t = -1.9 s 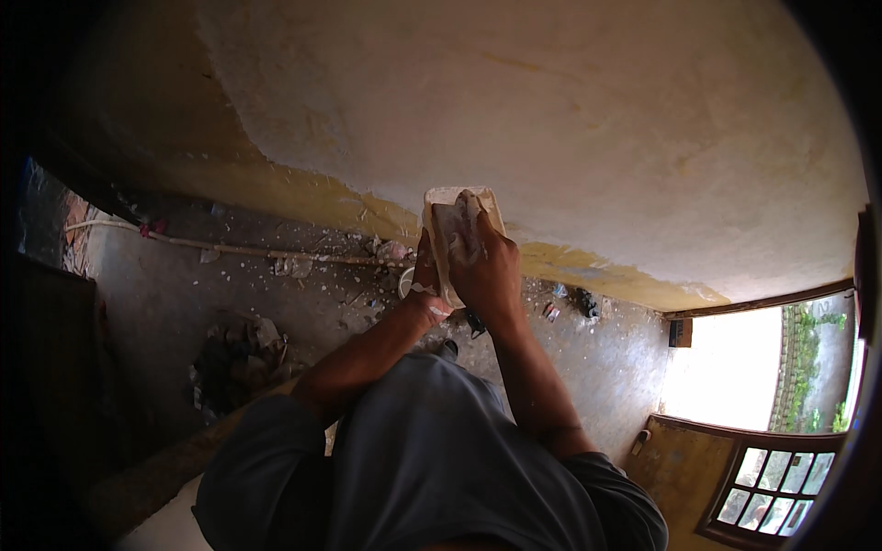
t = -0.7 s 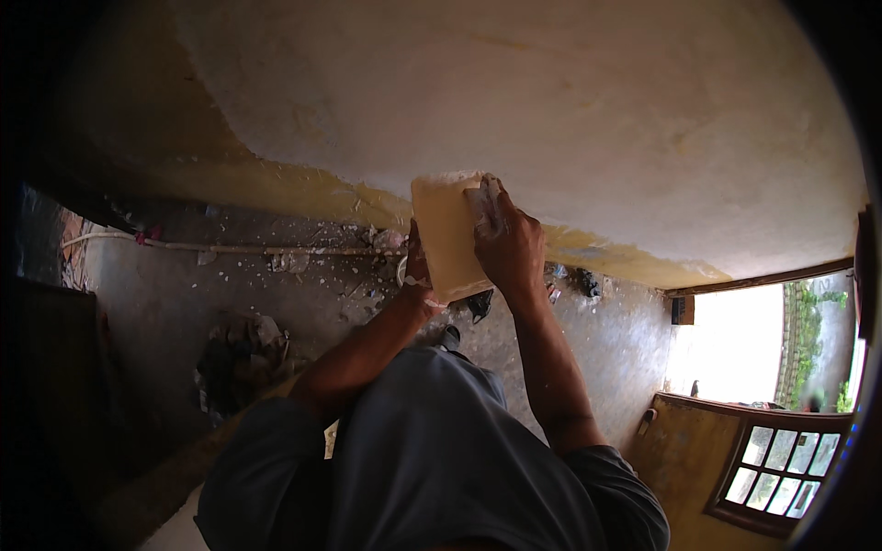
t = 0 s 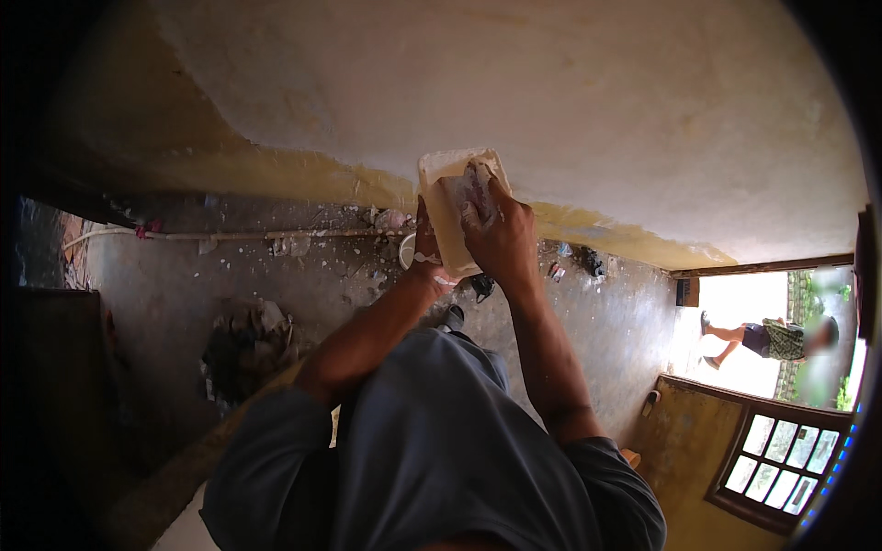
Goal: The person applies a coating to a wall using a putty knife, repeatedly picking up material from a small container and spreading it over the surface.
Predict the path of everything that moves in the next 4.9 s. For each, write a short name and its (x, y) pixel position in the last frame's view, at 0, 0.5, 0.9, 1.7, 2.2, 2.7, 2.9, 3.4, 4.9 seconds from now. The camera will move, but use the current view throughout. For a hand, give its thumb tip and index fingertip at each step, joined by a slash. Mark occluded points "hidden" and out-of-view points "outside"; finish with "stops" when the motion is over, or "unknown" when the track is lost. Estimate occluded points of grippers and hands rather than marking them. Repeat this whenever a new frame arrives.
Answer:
wide putty knife: (466, 197) (485, 188) (461, 192) (491, 173) (500, 177) (484, 191) (479, 195) (515, 186) (487, 189)
right hand: (468, 213)/(482, 180) (491, 198)/(505, 164) (471, 203)/(480, 172) (487, 191)/(497, 153) (497, 193)/(514, 156) (486, 203)/(502, 175) (485, 206)/(499, 170) (508, 197)/(527, 167) (489, 205)/(511, 175)

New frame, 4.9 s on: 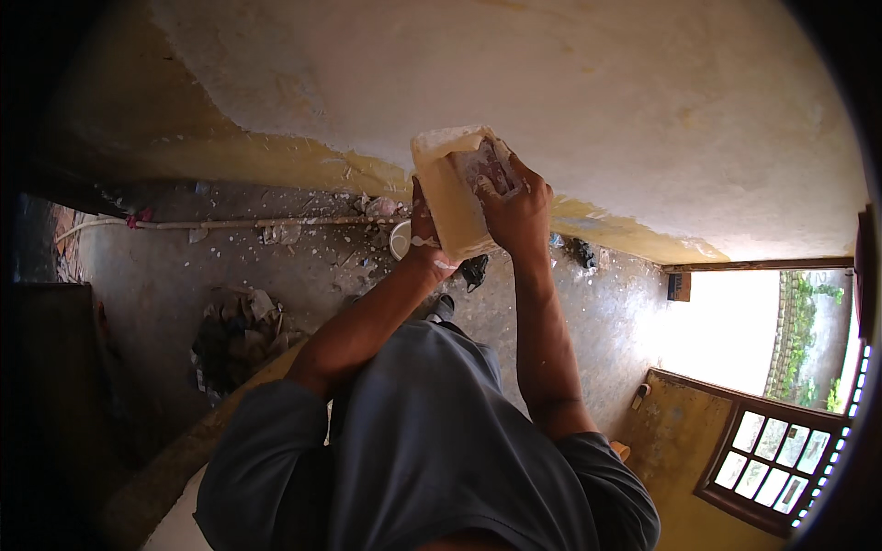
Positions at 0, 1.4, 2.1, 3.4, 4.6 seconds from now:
rectangular plastic tub of putty: (460, 191) (453, 187) (457, 186) (463, 187) (482, 185)
wide putty knife: (481, 169) (489, 153) (455, 165) (461, 172) (517, 172)
left hand: (421, 173)/(466, 159) (416, 169)/(465, 157) (414, 171)/(458, 155) (423, 175)/(465, 164) (451, 159)/(495, 152)
right hand: (483, 186)/(506, 157) (488, 168)/(495, 132) (458, 190)/(476, 158) (465, 194)/(461, 152) (525, 172)/(544, 156)

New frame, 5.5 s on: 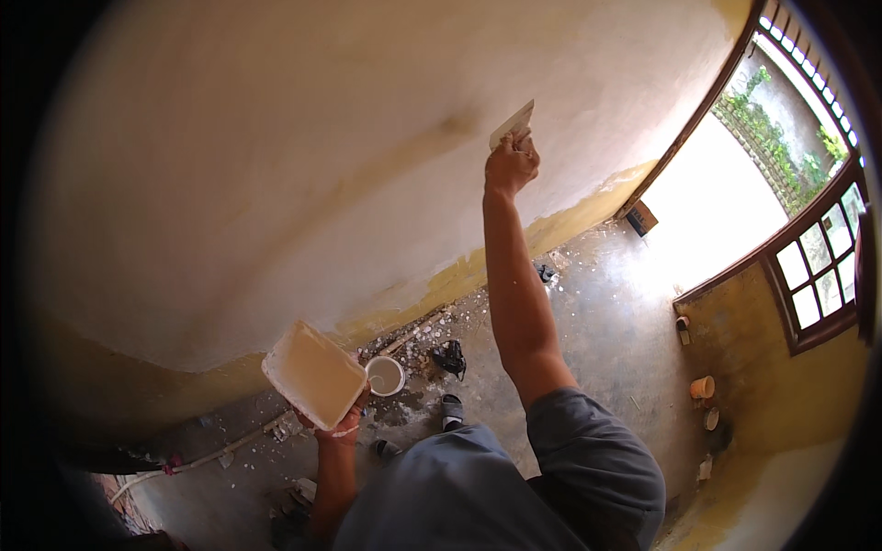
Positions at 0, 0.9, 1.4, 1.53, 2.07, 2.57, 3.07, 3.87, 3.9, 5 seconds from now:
rectangular plastic tub of putty: (314, 375) (294, 390) (292, 394) (297, 388) (294, 396) (296, 395) (302, 392) (311, 379) (312, 377) (317, 374)
wide putty knife: (514, 127) (430, 110) (471, 194) (496, 167) (464, 174) (412, 180) (432, 199) (523, 223) (525, 220) (437, 181)
left hand: (289, 387)/(313, 350) (274, 408)/(288, 373) (272, 412)/(287, 375) (274, 407)/(292, 372) (275, 414)/(288, 378) (274, 416)/(290, 380) (283, 415)/(300, 377) (292, 404)/(308, 370) (293, 399)/(310, 366) (295, 398)/(311, 359)
right hand: (509, 134)/(513, 132) (438, 123)/(457, 108) (479, 198)/(484, 191) (502, 171)/(507, 171) (463, 178)/(474, 173) (424, 192)/(426, 182) (445, 211)/(452, 205) (516, 221)/(519, 220) (522, 220)/(525, 220) (438, 198)/(441, 190)

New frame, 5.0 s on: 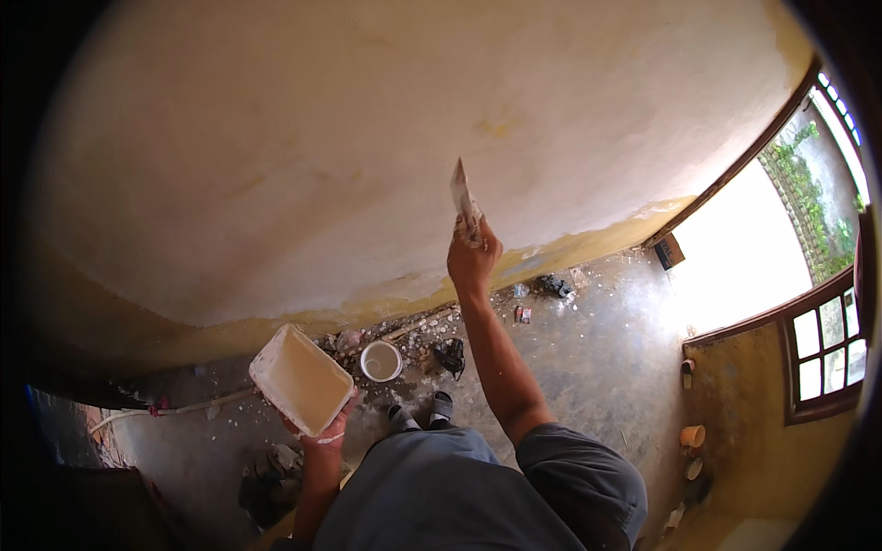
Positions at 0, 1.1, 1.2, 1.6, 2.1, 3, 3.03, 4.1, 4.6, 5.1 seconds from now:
rectangular plastic tub of putty: (302, 380) (316, 374) (326, 371) (315, 372) (313, 373) (323, 358) (323, 357) (343, 343) (307, 361) (288, 369)
wide putty knife: (464, 197) (577, 69) (551, 59) (450, 147) (527, 149) (328, 334) (325, 338) (476, 245) hidden outside
left hand: (277, 402)/(298, 364) (287, 387)/(315, 352) (298, 386)/(323, 351) (288, 392)/(312, 344) (284, 400)/(309, 347) (287, 369)/(317, 324) (288, 367)/(317, 323) (302, 355)/(343, 314) (277, 382)/(310, 346) (265, 387)/(293, 353)
right hand: (462, 217)/(467, 207) (564, 87)/(569, 89) (541, 77)/(548, 73) (456, 167)/(445, 148) (527, 165)/(531, 143) (331, 332)/(327, 285) (331, 336)/(328, 289) (500, 238)/(488, 232) unknown

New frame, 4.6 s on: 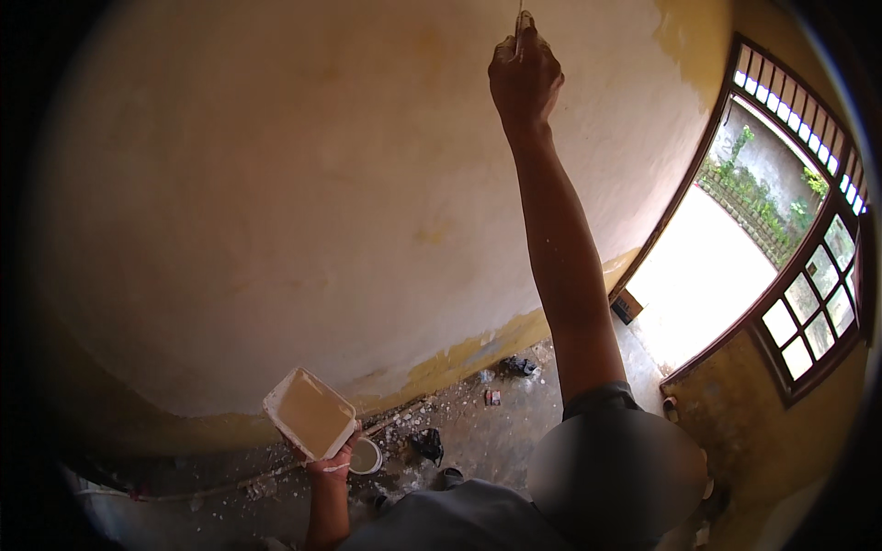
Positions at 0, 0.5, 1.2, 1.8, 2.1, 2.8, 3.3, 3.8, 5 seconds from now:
rectangular plastic tub of putty: (310, 415) (293, 424) (294, 425) (303, 420) (298, 423) (315, 411) stops
wide putty knife: (521, 22) (543, 62) (417, 35) (528, 31) (373, 89) (564, 119) (514, 120) (547, 101) (528, 41)
left hand: (285, 431)/(312, 403) (273, 439)/(296, 411) (272, 441)/(291, 413) (281, 435)/(301, 407) (277, 439)/(297, 410) (290, 428)/(314, 400) (291, 429)/(314, 401) (292, 434)/(311, 405) (293, 424)/(317, 399)
right hand: (508, 46)/(519, 27) (545, 66)/(556, 68) (426, 65)/(430, 46) (518, 53)/(527, 54) (390, 114)/(392, 107) (564, 119)/(572, 121) (524, 134)/(524, 123) (543, 118)/(546, 105) (536, 39)/(547, 45)

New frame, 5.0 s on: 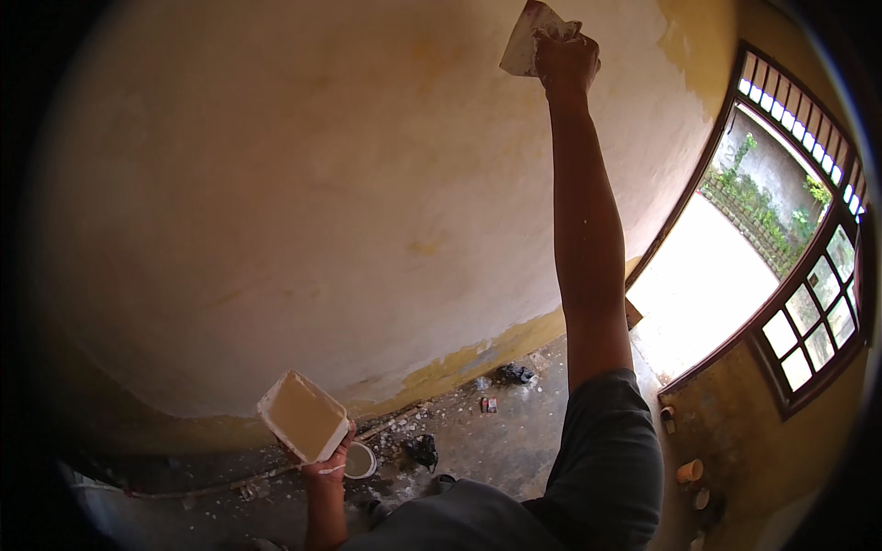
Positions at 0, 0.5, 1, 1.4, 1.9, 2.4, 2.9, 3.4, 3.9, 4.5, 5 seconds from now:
rectangular plastic tub of putty: (303, 417) (301, 422) (326, 404) (341, 400) (346, 401) (342, 397) (345, 398) (307, 433) (317, 431) (310, 440) (311, 442)
wide putty knife: (533, 39) (409, 23) (354, 365) (342, 390) (345, 388) (375, 370) (424, 343) (563, 221) (540, 220) (575, 130) (545, 190)
left hand: (281, 430)/(306, 406) (281, 437)/(304, 412) (303, 413)/(335, 388) (310, 397)/(337, 369) (311, 399)/(334, 372) (308, 399)/(336, 365) (314, 408)/(346, 376) (282, 451)/(301, 417) (296, 446)/(314, 415) (286, 453)/(309, 423) (285, 459)/(302, 425)
right hand: (541, 37)/(554, 43) (425, 40)/(427, 38) (357, 358)/(365, 347) (340, 387)/(343, 366) (343, 387)/(342, 376) (370, 362)/(372, 359) (439, 330)/(431, 330) (568, 222)/(574, 217) (544, 226)/(554, 221) (580, 126)/(587, 129) (548, 208)/(555, 189)

